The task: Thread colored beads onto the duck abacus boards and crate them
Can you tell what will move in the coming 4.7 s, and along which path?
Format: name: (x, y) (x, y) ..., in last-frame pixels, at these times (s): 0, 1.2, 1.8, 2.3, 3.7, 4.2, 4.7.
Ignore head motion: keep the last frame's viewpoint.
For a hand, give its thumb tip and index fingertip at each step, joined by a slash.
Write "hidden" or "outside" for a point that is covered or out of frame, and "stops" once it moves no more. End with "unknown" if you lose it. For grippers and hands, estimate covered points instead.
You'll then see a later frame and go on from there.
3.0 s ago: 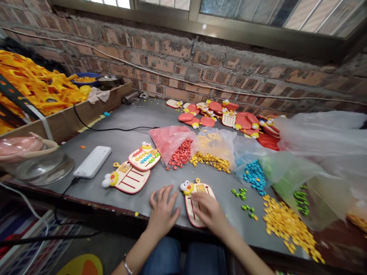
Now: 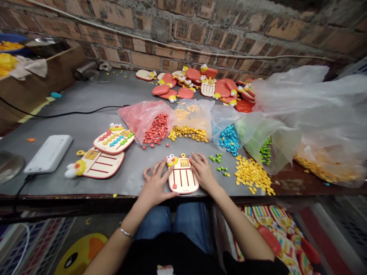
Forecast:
duck abacus board: (183, 175) (179, 172) stops
red bead: hidden (186, 163) (171, 168) (169, 166) hidden (170, 179) (170, 179)
left hand: (176, 192)/(174, 167) (174, 189)/(169, 162) (174, 189)/(169, 163) (175, 189)/(165, 162) (171, 225)/(188, 200) unknown
right hand: (192, 166)/(187, 158) (187, 164)/(185, 167) (174, 169)/(170, 169) (176, 170)/(168, 165) (191, 159)/(188, 157) (188, 161)/(184, 160) (187, 158)/(186, 161)

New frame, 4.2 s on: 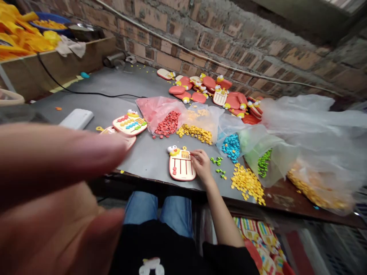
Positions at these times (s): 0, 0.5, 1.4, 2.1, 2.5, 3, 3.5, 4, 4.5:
red bead: (191, 154) (190, 154) (172, 159) (174, 164) stops
red bead: hidden hidden hidden hidden hidden (194, 150) (190, 157) (174, 158) (174, 161)
right hand: (193, 156)/(189, 154) (192, 154)/(190, 156) (172, 162)/(169, 153) (168, 132)/(164, 131) (165, 133)/(165, 134) (195, 151)/(193, 151) (191, 158)/(189, 158) (176, 159)/(172, 153) (201, 143)/(199, 140)

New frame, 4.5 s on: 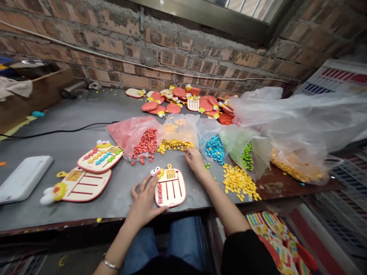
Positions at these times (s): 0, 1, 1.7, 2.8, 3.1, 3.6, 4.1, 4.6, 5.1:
yellow bead: (186, 151) (177, 172) (167, 198) stops
yellow bead: hidden hidden hidden (165, 178) (167, 193) stops
yellow bead: hidden hidden hidden hidden hidden (181, 155) (175, 172) (166, 186) (166, 189)
left hand: (163, 204)/(159, 177) (165, 205)/(160, 176) (164, 203)/(159, 176) (165, 204)/(159, 177) (165, 204)/(159, 176) (164, 203)/(159, 176) (165, 203)/(158, 177) (163, 204)/(162, 180) (170, 204)/(167, 186)
right hand: (184, 156)/(181, 153) (179, 176)/(177, 178) (182, 158)/(179, 156) (167, 182)/(164, 179) (174, 161)/(172, 158) (181, 156)/(179, 156) (176, 174)/(174, 176) (167, 180)/(164, 176) (184, 150)/(179, 146)

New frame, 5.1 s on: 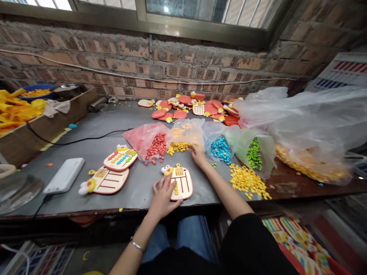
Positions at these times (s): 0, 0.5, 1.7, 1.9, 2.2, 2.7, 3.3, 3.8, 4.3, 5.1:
yellow bead: hidden (184, 169) (176, 182) (176, 182) (176, 182) (176, 182) (176, 182) (176, 182) (176, 182) hidden
blue bead: hidden hidden (200, 161) (186, 171) (184, 176) (184, 192) stops
blue bead: hidden hidden hidden hidden hidden (214, 157) (191, 168) (186, 171) (182, 178) (183, 189)
right hand: (191, 151)/(187, 148) (185, 172)/(182, 170) (201, 161)/(199, 160) (186, 171)/(184, 173) (186, 177)/(183, 175) (213, 160)/(210, 158) (192, 169)/(189, 168) (187, 172)/(184, 172) (186, 178)/(182, 172) (213, 154)/(210, 153)

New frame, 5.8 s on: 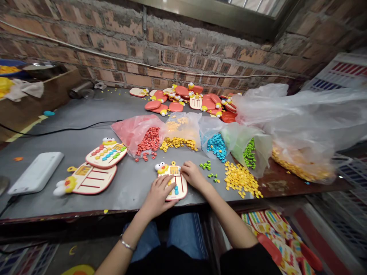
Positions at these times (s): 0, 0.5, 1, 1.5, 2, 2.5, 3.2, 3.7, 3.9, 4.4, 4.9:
blue bead: (181, 170) (175, 185) stops
green bead: hidden hidden (192, 165) (185, 189) stops
green bead: hidden hidden hidden hidden hidden hidden hidden (189, 166) (180, 169) (182, 187) (182, 187)
left hand: (175, 198)/(178, 185) (174, 199)/(176, 180) (174, 199)/(176, 182) (174, 197)/(176, 182) (174, 198)/(176, 182) (175, 199)/(176, 182) stops
right hand: (183, 172)/(183, 176) (184, 178)/(181, 180) (192, 166)/(189, 166) (192, 173)/(191, 174) (216, 152)/(213, 151) (181, 171)/(181, 174) (187, 176)/(183, 174) (190, 168)/(186, 167) (179, 169)/(178, 172) (207, 167)/(203, 166) (180, 172)/(179, 174)

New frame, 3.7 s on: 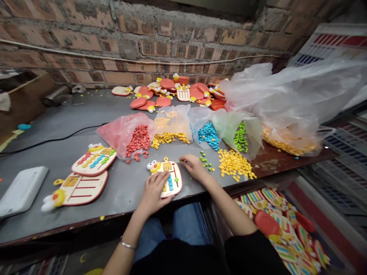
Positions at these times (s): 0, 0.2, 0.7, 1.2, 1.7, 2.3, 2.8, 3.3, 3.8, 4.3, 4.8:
green bead: (180, 160) (173, 164) (176, 181) stops
green bead: hidden hidden hidden (172, 166) (174, 177) stops
right hand: (181, 161)/(178, 161) (172, 164)/(171, 167) (199, 157)/(195, 157) (173, 167)/(172, 168) (174, 162)/(170, 162) (175, 174)/(172, 176) (224, 151)/(221, 151) (213, 154)/(211, 156) (191, 162)/(187, 165) (197, 166)/(193, 168) (198, 167)/(194, 169)

